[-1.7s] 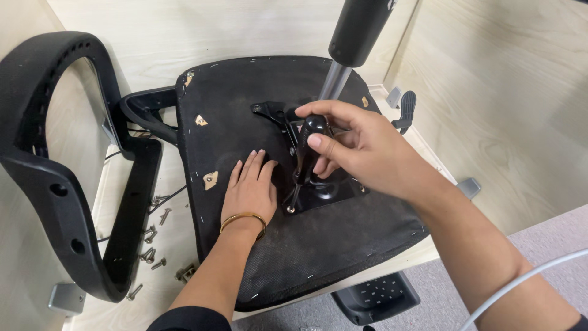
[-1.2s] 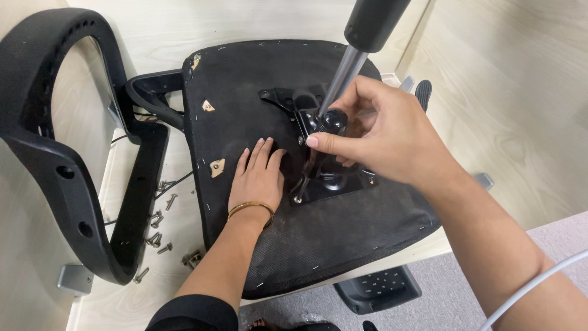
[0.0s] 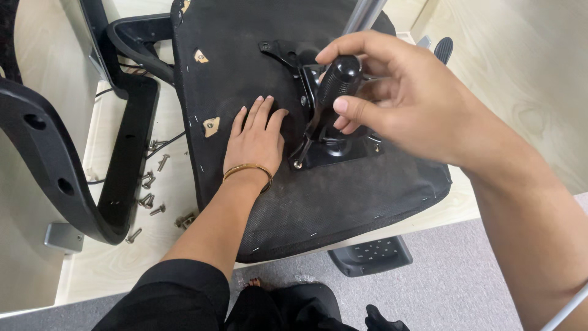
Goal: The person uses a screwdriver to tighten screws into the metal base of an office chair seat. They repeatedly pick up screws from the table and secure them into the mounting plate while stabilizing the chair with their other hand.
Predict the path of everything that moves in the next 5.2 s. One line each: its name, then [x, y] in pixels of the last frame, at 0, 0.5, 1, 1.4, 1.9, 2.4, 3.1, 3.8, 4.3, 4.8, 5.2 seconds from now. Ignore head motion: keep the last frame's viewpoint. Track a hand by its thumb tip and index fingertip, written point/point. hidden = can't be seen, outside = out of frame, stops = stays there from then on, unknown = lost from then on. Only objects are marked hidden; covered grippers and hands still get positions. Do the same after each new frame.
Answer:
black-handled screwdriver: [326, 106] [333, 106] [334, 109] [329, 109] [323, 112] [327, 114] [317, 113] [318, 113] [315, 121] [314, 107] [317, 107]
left hand: [279, 134]/[283, 110] [277, 134]/[281, 111] [315, 160]/[316, 133] [320, 150]/[310, 152] [318, 154]/[309, 156] [318, 155]/[309, 156] [317, 153]/[309, 155] [317, 155]/[308, 156] [315, 156]/[305, 156] [307, 161]/[307, 156] [307, 161]/[311, 156]
right hand: [336, 105]/[320, 63] [327, 102]/[347, 64] [338, 86]/[324, 50] [332, 96]/[337, 72] [318, 101]/[297, 62] [329, 102]/[324, 80] [326, 95]/[311, 62] [316, 99]/[312, 71] [310, 108]/[316, 74] [314, 89]/[300, 58] [304, 84]/[328, 60]

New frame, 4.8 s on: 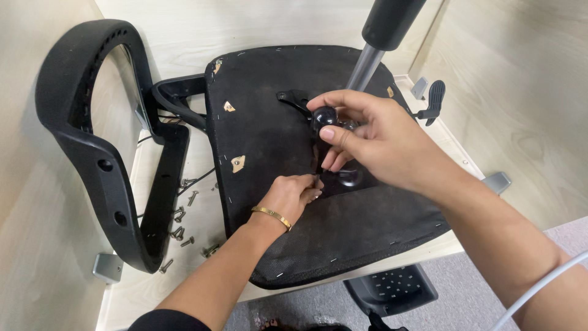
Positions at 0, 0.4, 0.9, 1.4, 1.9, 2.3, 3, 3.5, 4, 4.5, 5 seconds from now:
black-handled screwdriver: [322, 145] [324, 145] [328, 144] [326, 142] [337, 146] [337, 147] [389, 128] [349, 140] [347, 141] [331, 141] [332, 141]
right hand: [321, 132]/[309, 108] [312, 128]/[330, 109] [329, 141]/[322, 102] [318, 142]/[331, 112] [348, 136]/[333, 102] [339, 140]/[344, 109] [420, 86]/[424, 71] [354, 117]/[372, 99] [345, 120]/[363, 99] [340, 145]/[316, 112] [333, 144]/[328, 115]

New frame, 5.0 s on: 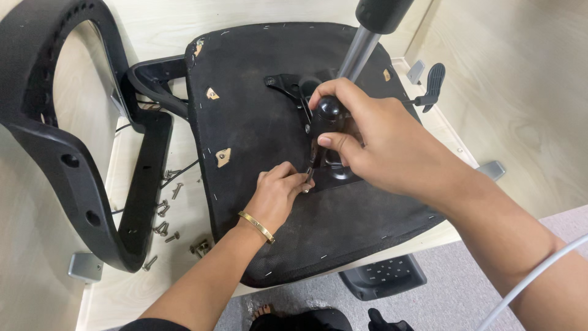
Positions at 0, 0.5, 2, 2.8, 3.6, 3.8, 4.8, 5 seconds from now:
black-handled screwdriver: [322, 136] [324, 138] [327, 138] [317, 147] [367, 158] [281, 174] [235, 197] [235, 200]
left hand: [307, 185]/[310, 181] [317, 185]/[314, 177] [306, 183]/[312, 179] [296, 198]/[294, 177] [285, 175]/[284, 173] [206, 173]/[204, 171] [169, 197]/[174, 194] [169, 201]/[173, 194]
right hand: [323, 140]/[317, 108] [329, 143]/[309, 111] [320, 135]/[319, 108] [315, 143]/[319, 106] [340, 129]/[352, 90] [271, 190]/[274, 172] [223, 229]/[231, 193] [223, 231]/[234, 196]

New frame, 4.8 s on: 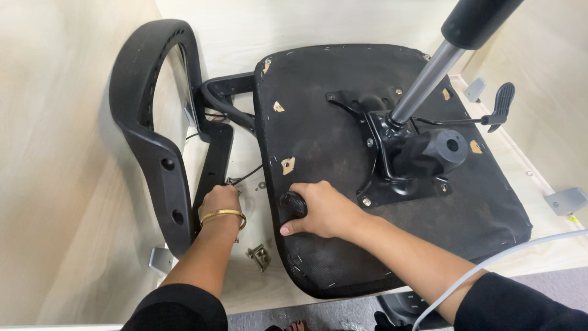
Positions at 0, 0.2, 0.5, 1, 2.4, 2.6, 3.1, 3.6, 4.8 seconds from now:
black-handled screwdriver: [294, 205] [293, 207] [301, 208] [305, 200] [507, 234] [484, 233] [484, 226] [482, 230] [499, 213]
left hand: [227, 201]/[230, 198] [226, 204]/[229, 199] [224, 209]/[233, 205] [232, 193]/[239, 189] [438, 203]/[435, 185] [422, 204]/[422, 180] [414, 177]/[386, 140] [407, 176]/[389, 143] [365, 171]/[358, 167]
right hand: [284, 234]/[290, 200] [283, 236]/[292, 204] [289, 234]/[297, 209] [282, 221]/[294, 199] [468, 187]/[461, 184] [459, 177]/[448, 176] [449, 177]/[444, 180] [443, 180]/[448, 186] [437, 179]/[443, 177]

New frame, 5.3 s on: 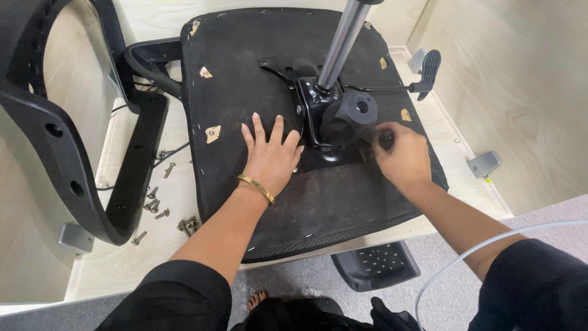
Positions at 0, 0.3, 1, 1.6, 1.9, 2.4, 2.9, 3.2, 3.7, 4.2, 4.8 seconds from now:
black-handled screwdriver: [388, 143] [411, 193] [416, 197] [419, 206] [362, 176] [312, 191] [326, 188] [323, 186] [323, 186] [321, 177] [271, 170]
silver screw: hidden [382, 157] [381, 167] [383, 170] hidden hidden hidden hidden hidden hidden hidden
left hand: [301, 148]/[291, 140] [297, 149]/[285, 143] [297, 148]/[284, 146] [297, 153]/[280, 153] [181, 143]/[178, 148] [180, 166]/[188, 151] [187, 157]/[190, 145] [193, 170]/[200, 156] [193, 170]/[196, 165] [192, 174]/[194, 170] [200, 178]/[203, 169]
right hand: [377, 140]/[379, 132] [385, 152]/[381, 145] [383, 159]/[375, 145] [384, 161]/[381, 152] [346, 173]/[355, 165] [259, 194]/[256, 185] [277, 192]/[274, 185] [274, 191]/[270, 182] [271, 187]/[270, 179] [266, 178]/[268, 168] [258, 176]/[263, 167]

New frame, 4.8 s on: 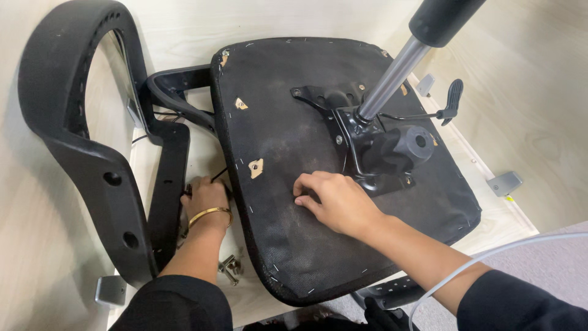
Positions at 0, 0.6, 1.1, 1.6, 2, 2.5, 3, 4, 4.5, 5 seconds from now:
black-handled screwdriver: [311, 196] [347, 195] [371, 193] [390, 224] [418, 233] [437, 230] [438, 223] [438, 223] stops
silver screw: hidden hidden hidden hidden hidden hidden hidden [413, 169] [411, 169] [400, 170]
small metal washer: hidden hidden hidden hidden [362, 177] [399, 180] hidden hidden [397, 174] [396, 175]
left hand: [218, 201]/[219, 191] [203, 207]/[202, 196] [204, 206]/[190, 183] [189, 149]/[183, 157] [358, 170]/[356, 168] [391, 195]/[394, 184] [391, 194]/[393, 171] [386, 198]/[397, 170] [385, 201]/[398, 174] [384, 203]/[395, 175]
right hand: [297, 202]/[300, 193] [329, 202]/[332, 194] [350, 201]/[352, 191] [344, 195]/[340, 189] [381, 178]/[377, 188] [403, 178]/[402, 181] [397, 178]/[401, 178] [419, 162]/[413, 164] [414, 162]/[409, 161] [412, 166]/[402, 162]

